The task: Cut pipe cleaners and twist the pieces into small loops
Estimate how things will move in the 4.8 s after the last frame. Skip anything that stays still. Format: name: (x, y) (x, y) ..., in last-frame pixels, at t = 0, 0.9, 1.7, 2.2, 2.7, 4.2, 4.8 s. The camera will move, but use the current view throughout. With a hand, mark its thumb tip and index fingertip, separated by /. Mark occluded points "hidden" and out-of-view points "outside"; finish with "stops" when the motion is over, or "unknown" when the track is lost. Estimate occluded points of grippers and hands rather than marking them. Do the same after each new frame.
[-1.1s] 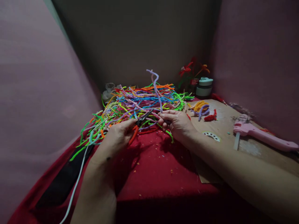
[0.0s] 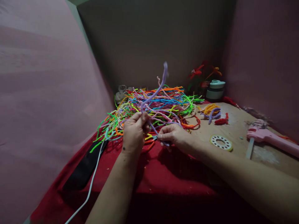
light purple pipe cleaner: (149, 100) (132, 112) (147, 109) (146, 113) (146, 116) (152, 112) (153, 111)
left hand: (148, 112)/(148, 118) (128, 110)/(129, 110) (161, 118)/(160, 117) (159, 116)/(160, 119) (155, 114)/(155, 118) (160, 118)/(155, 125) (160, 117)/(157, 122)
right hand: (156, 138)/(161, 141) (167, 119)/(163, 115) (165, 129)/(161, 133) (160, 124)/(159, 131) (160, 123)/(155, 130) (162, 126)/(160, 130) (160, 124)/(158, 128)

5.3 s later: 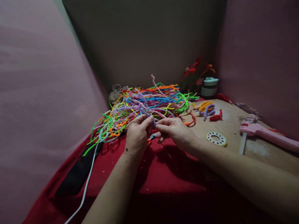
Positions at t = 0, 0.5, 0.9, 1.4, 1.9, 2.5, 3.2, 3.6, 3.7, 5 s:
light purple pipe cleaner: (149, 112) (150, 114) (151, 114) (160, 112) (157, 114) (155, 117) (153, 125) (150, 130) (152, 129) (151, 123)
left hand: (156, 117)/(152, 122) (156, 119)/(151, 122) (156, 118)/(153, 120) (166, 128)/(167, 127) (164, 132)/(165, 132) (157, 123)/(154, 126) (157, 131)/(158, 132) (153, 131)/(148, 135) (151, 128)/(148, 134) (152, 123)/(148, 127)
right hand: (153, 126)/(154, 130) (153, 128)/(155, 132) (155, 126)/(159, 132) (159, 122)/(160, 125) (158, 125)/(159, 126) (156, 127)/(158, 129) (159, 133)/(160, 134) (157, 134)/(156, 141) (157, 132)/(156, 139) (155, 129)/(153, 132)

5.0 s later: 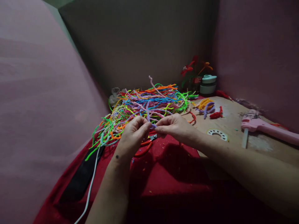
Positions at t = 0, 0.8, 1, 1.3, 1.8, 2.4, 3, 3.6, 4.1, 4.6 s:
light purple pipe cleaner: (151, 124) (154, 126) (156, 129) (156, 128) (157, 129) (160, 135) (158, 138) (162, 125) (165, 121) (168, 118)
left hand: (152, 124)/(148, 129) (152, 125)/(151, 130) (154, 125)/(152, 129) (155, 124)/(152, 129) (154, 124)/(152, 127) (158, 125)/(156, 129) (157, 124)/(154, 128) (165, 128)/(161, 133) (167, 134)/(164, 132) (164, 131)/(165, 124)
right hand: (155, 130)/(154, 134) (156, 127)/(159, 135) (155, 130)/(161, 137) (155, 130)/(156, 136) (151, 133)/(155, 138) (149, 135)/(156, 143) (152, 129)/(153, 139) (160, 119)/(160, 121) (163, 116)/(164, 117) (166, 112)/(168, 114)

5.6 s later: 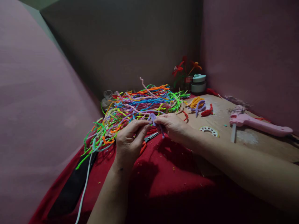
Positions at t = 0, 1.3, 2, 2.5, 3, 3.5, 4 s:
left hand: (149, 128)/(150, 125) (151, 131)/(155, 129) (155, 126)/(151, 129) (152, 128)/(153, 129) (150, 130)/(152, 127) (151, 128)/(151, 131) (152, 128)/(151, 130)
right hand: (154, 123)/(156, 126) (153, 125)/(150, 128) (153, 124)/(148, 124) (153, 126)/(151, 128) (151, 121)/(152, 122) (153, 124)/(153, 123) (149, 124)/(151, 127)

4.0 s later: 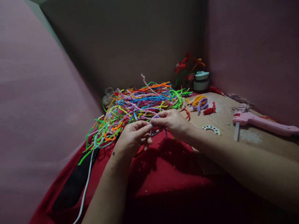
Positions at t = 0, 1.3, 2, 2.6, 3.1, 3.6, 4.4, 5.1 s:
light purple pipe cleaner: (155, 119) (146, 116) (149, 116) (149, 116) (151, 115) (153, 118) (153, 125) (152, 122)
left hand: (153, 126)/(152, 128) (145, 124)/(143, 126) (149, 124)/(149, 124) (146, 126)/(148, 122) (148, 126)/(143, 114) unknown
right hand: (151, 121)/(152, 124) (150, 115)/(154, 119) (152, 115)/(157, 120) (149, 116)/(156, 120) (150, 118)/(157, 122) (151, 114)/(152, 120) (151, 117)/(154, 116) (149, 118)/(154, 116)

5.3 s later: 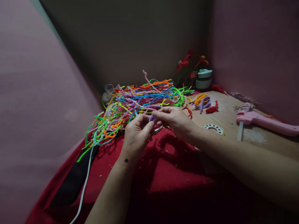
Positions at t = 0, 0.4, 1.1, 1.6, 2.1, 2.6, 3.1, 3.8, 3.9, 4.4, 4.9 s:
light purple pipe cleaner: (152, 118) (152, 118) (153, 114) (151, 125) (150, 123) (149, 124) (152, 128) (150, 127) (150, 128) (150, 129) (149, 131)
left hand: (159, 121)/(155, 124) (159, 124)/(154, 126) (156, 121)/(147, 116) (150, 122)/(150, 124) (148, 121)/(148, 124) (148, 120)/(146, 124) (153, 124)/(150, 128) (151, 126)/(148, 129) (151, 127)/(148, 131) (150, 127)/(148, 129) (149, 125)/(146, 127)
right hand: (152, 114)/(156, 118) (152, 117)/(155, 120) (150, 118)/(151, 123) (147, 130)/(154, 135) (150, 125)/(155, 134) (153, 124)/(150, 130) (154, 126)/(153, 129) (150, 132)/(154, 135) (150, 133)/(153, 136) (149, 134)/(151, 140) (149, 137)/(151, 140)

